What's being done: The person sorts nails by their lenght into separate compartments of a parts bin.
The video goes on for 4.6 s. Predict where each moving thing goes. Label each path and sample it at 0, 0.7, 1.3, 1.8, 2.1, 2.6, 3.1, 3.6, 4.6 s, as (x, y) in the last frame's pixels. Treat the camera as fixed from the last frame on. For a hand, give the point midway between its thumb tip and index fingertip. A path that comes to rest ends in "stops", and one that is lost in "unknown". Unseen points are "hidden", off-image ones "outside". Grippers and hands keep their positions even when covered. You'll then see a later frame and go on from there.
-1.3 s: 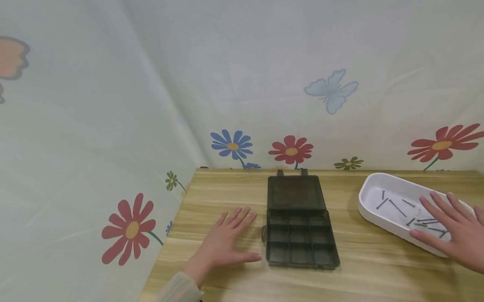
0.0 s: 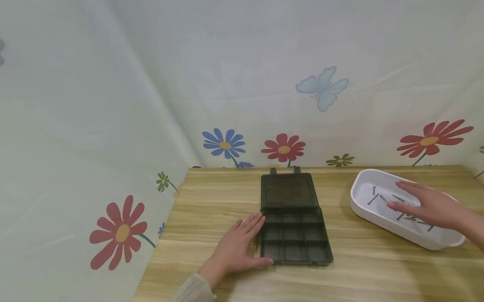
short metal nail: (374, 190) (374, 190) (374, 190) (374, 190) (373, 191) (368, 190) (370, 189) (367, 189) (362, 194)
right hand: (385, 193) (371, 195) (368, 196) (364, 196) (363, 196) (360, 198) (361, 196) (360, 196) (355, 198)

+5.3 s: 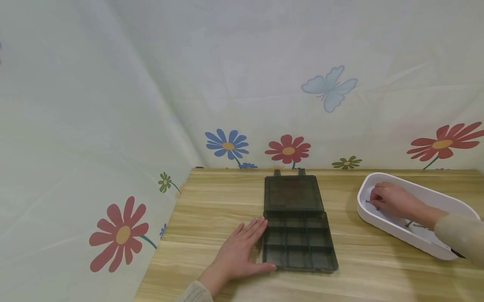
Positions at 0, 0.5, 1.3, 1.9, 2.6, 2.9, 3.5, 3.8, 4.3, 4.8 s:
short metal nail: (369, 201) (371, 196) (338, 192) (302, 222) (296, 237) (295, 238) (295, 244) stops
right hand: (362, 202) (365, 198) (333, 195) (299, 224) (291, 234) (291, 233) (310, 221) (329, 212) (361, 199) (372, 195)

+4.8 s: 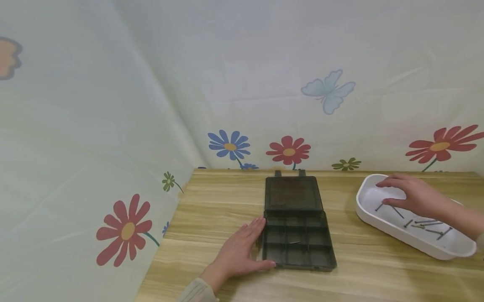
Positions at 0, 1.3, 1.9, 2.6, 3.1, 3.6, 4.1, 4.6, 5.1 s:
medium metal nail: (380, 206) (380, 206) (376, 205) (375, 205) (376, 196) (357, 187) (324, 216) (316, 232) (319, 236)
right hand: (371, 195) (368, 205) (366, 204) (367, 205) (370, 196) (351, 190) (318, 216) (310, 229) (310, 230)

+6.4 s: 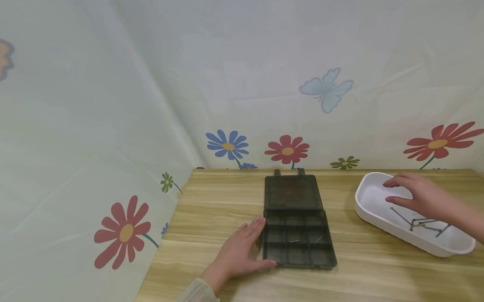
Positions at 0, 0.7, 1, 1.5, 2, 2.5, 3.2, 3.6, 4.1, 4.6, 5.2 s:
short metal nail: (404, 202) (404, 202) (404, 202) (404, 202) (402, 204) (400, 206) (400, 208) (391, 196) (351, 199) (308, 222) (297, 229)
right hand: (377, 195) (395, 200) (399, 203) (397, 206) (394, 208) (393, 208) (394, 208) (383, 198) (345, 201) (304, 221) (293, 226)

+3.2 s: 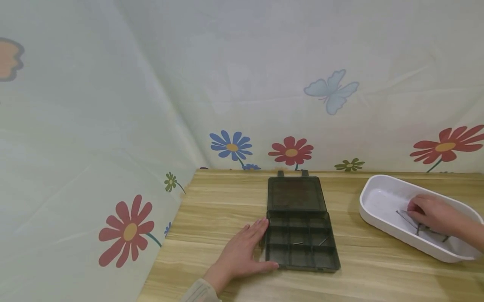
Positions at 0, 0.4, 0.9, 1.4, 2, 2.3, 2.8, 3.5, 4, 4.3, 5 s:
short metal nail: (406, 211) (396, 199) (355, 202) (311, 225) (300, 231) (297, 239) stops
right hand: (399, 212) (388, 201) (349, 203) (307, 223) (296, 228) (299, 226) (321, 217) (373, 201) (390, 205) (393, 211) (395, 215)

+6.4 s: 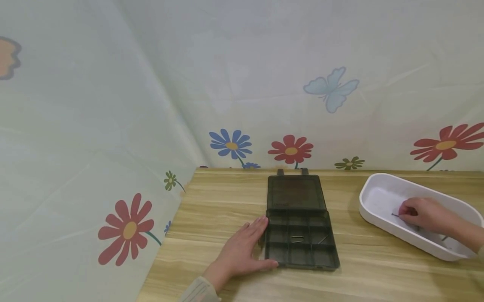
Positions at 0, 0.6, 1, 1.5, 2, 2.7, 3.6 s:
long metal nail: (399, 216) (396, 208) (384, 195) (348, 209) (323, 223) (316, 239) (316, 239)
right hand: (390, 217) (387, 210) (375, 196) (340, 208) (318, 222) (323, 222) (384, 212)

